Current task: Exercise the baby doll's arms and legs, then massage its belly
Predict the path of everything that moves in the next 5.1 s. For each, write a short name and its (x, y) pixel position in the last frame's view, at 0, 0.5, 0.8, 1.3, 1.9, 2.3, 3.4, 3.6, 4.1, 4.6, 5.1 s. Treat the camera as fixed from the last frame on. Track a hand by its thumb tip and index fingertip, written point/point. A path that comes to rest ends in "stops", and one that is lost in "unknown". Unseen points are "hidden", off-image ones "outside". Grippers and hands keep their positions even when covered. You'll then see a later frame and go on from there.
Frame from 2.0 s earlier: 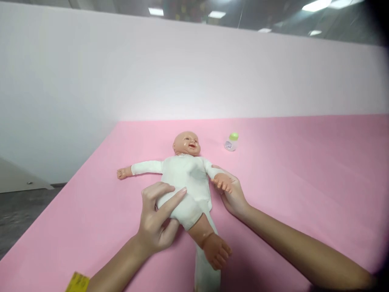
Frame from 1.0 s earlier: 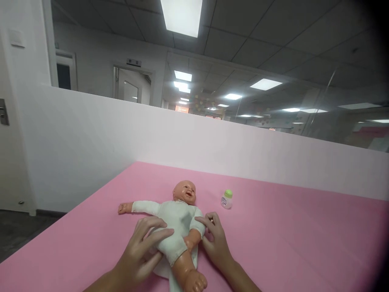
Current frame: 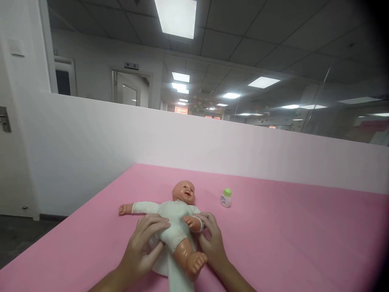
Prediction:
baby doll in white onesie: (176, 225) (175, 226) (175, 225) (176, 225) (175, 224) (175, 225) (177, 228) (177, 228) (176, 236) (176, 236) (180, 234)
left hand: (160, 236)/(169, 228) (159, 238)/(168, 231) (160, 237)/(169, 228) (160, 237)/(170, 228) (158, 241)/(164, 233) (159, 241)/(164, 233) (160, 240)/(168, 231) (157, 241)/(170, 227) (139, 286)/(156, 285) outside outside
right hand: (198, 228)/(193, 217) (201, 231)/(193, 217) (198, 229)/(191, 220) (197, 229)/(191, 220) (198, 228)/(192, 219) (198, 228)/(192, 219) (198, 229)/(193, 218) (200, 232)/(196, 221) (206, 219)/(208, 213) (211, 211)/(212, 211) (217, 211)/(217, 210)

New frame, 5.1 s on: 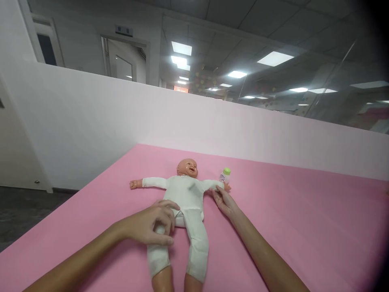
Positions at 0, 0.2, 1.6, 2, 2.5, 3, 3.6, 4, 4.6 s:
left hand: (171, 245)/(166, 242) (175, 235)/(160, 239) (164, 195)/(167, 192) (165, 199)/(170, 194) (166, 199)/(172, 196) (167, 199)/(173, 197) (162, 197)/(167, 187) (165, 185)/(163, 175) (167, 179)/(164, 176)
right hand: (216, 185)/(216, 185) (215, 185)/(215, 187) (204, 197)/(208, 208) (199, 203)/(199, 205) (199, 202)/(203, 210) (199, 202)/(204, 210) (215, 262)/(191, 241) (194, 250)/(182, 240) (186, 239)/(171, 241)

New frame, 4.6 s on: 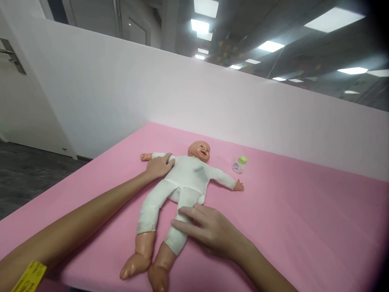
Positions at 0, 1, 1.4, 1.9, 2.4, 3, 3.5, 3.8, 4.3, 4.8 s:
left hand: (175, 159)/(171, 156) (169, 157)/(168, 156) (175, 157)/(164, 160) (179, 162)/(177, 158) (181, 165)/(182, 158) (180, 166)/(182, 159) (179, 166)/(183, 160) (179, 166)/(182, 161) (180, 165)/(181, 160) (179, 169)/(185, 164)
right hand: (191, 225)/(174, 223) (214, 210)/(209, 191) (216, 208)/(212, 185) (211, 201)/(206, 188) (204, 201)/(201, 187) (201, 205)/(198, 187) (202, 204)/(198, 186) (197, 208)/(192, 189) (197, 210)/(191, 191) (198, 198)/(196, 183)

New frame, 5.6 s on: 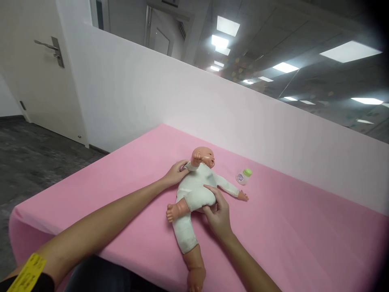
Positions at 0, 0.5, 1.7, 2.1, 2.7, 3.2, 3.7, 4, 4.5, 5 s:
right hand: (205, 205)/(205, 188) (206, 202)/(206, 185) (209, 202)/(208, 189) (212, 200)/(212, 187) (212, 200)/(213, 187) (215, 199)/(215, 185) stops

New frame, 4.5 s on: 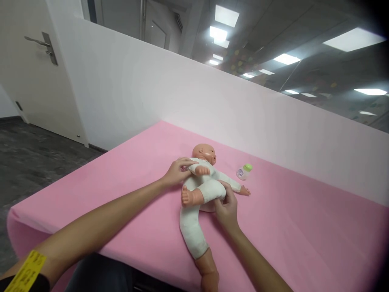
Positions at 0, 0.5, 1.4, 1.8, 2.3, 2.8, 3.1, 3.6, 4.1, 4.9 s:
left hand: (195, 170)/(198, 166) (193, 172)/(199, 167) (184, 155)/(183, 157) (184, 156)/(183, 166) (189, 160)/(183, 172) (188, 157)/(180, 168) (190, 161)/(184, 171) (191, 167)/(184, 174) (193, 171)/(179, 174) (193, 172)/(179, 176)
right hand: (214, 194)/(215, 183) (215, 194)/(216, 182) (225, 223)/(217, 219) (232, 229)/(221, 220) (249, 182)/(250, 190) (243, 179)/(249, 193) (236, 177)/(240, 192) (216, 185)/(218, 199) (225, 180)/(230, 197) (217, 189)/(221, 204)

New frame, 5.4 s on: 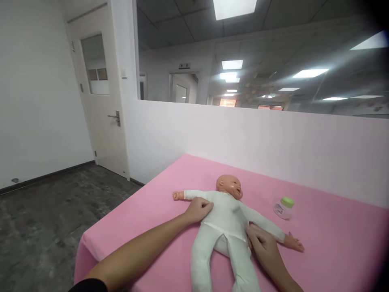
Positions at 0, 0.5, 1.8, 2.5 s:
left hand: (212, 204)/(201, 209) (206, 195)/(205, 190) (218, 205)/(214, 190) (219, 205)/(216, 189)
right hand: (246, 227)/(257, 246) (256, 218)/(259, 227) (240, 176)/(227, 181) (244, 176)/(229, 179)

